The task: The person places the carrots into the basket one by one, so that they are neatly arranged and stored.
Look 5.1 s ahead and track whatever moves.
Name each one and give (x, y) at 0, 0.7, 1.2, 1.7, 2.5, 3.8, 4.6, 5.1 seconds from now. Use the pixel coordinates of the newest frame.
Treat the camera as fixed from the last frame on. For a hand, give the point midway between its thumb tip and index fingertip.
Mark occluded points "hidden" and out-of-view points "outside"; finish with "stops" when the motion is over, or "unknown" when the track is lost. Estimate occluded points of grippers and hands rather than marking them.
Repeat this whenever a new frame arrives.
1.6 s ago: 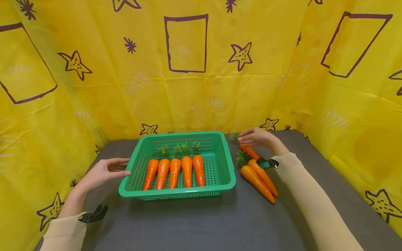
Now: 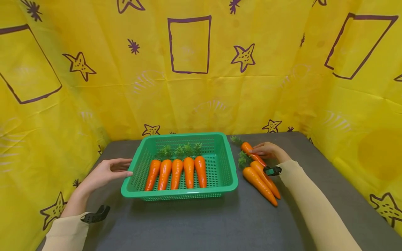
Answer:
orange toy carrot with green leaves: (253, 153) (252, 153) (254, 154) (258, 152) (262, 149) (250, 147) (234, 148) (222, 150)
right hand: (250, 151) (249, 154) (251, 155) (255, 151) (259, 145) (246, 141) (230, 143) (217, 147)

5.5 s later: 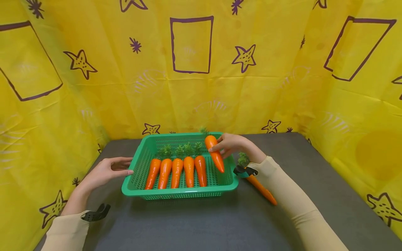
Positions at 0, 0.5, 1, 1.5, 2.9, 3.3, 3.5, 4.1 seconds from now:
orange toy carrot with green leaves: (215, 153) (209, 157) (209, 161) (209, 166) (213, 168) stops
right hand: (208, 152) (203, 156) (203, 161) (204, 160) (225, 146) (239, 146) (245, 146) (258, 152)

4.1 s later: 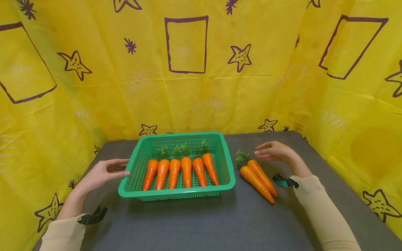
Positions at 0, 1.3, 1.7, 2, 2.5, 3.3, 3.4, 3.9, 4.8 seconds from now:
light orange toy carrot with green leaves: (262, 176) (260, 175) (260, 175) (261, 172) (262, 165) (255, 153) (253, 151) (241, 145) (210, 146)
right hand: (255, 152) (255, 170) (255, 169) (256, 167) (258, 158) (250, 146) (248, 144) (237, 137) (204, 140)

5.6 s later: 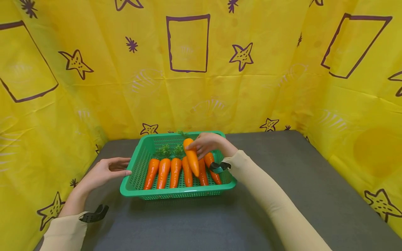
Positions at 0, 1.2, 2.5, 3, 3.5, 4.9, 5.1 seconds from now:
light orange toy carrot with green leaves: (192, 156) (181, 169) stops
right hand: (185, 150) (181, 159) (213, 146) (234, 147) (248, 152) (253, 174) (252, 175)

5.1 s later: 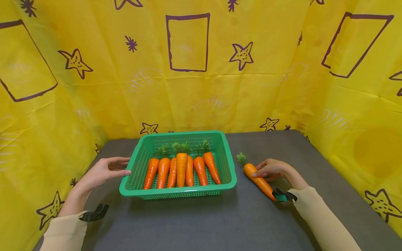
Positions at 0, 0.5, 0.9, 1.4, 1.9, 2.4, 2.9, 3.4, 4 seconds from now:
light orange toy carrot with green leaves: (259, 180) (258, 179) (256, 176) (254, 166) (245, 157) (231, 153) (216, 152) (204, 157) (196, 166)
right hand: (252, 175) (252, 173) (251, 169) (249, 159) (241, 149) (226, 147) (211, 146) (198, 152) (191, 163)

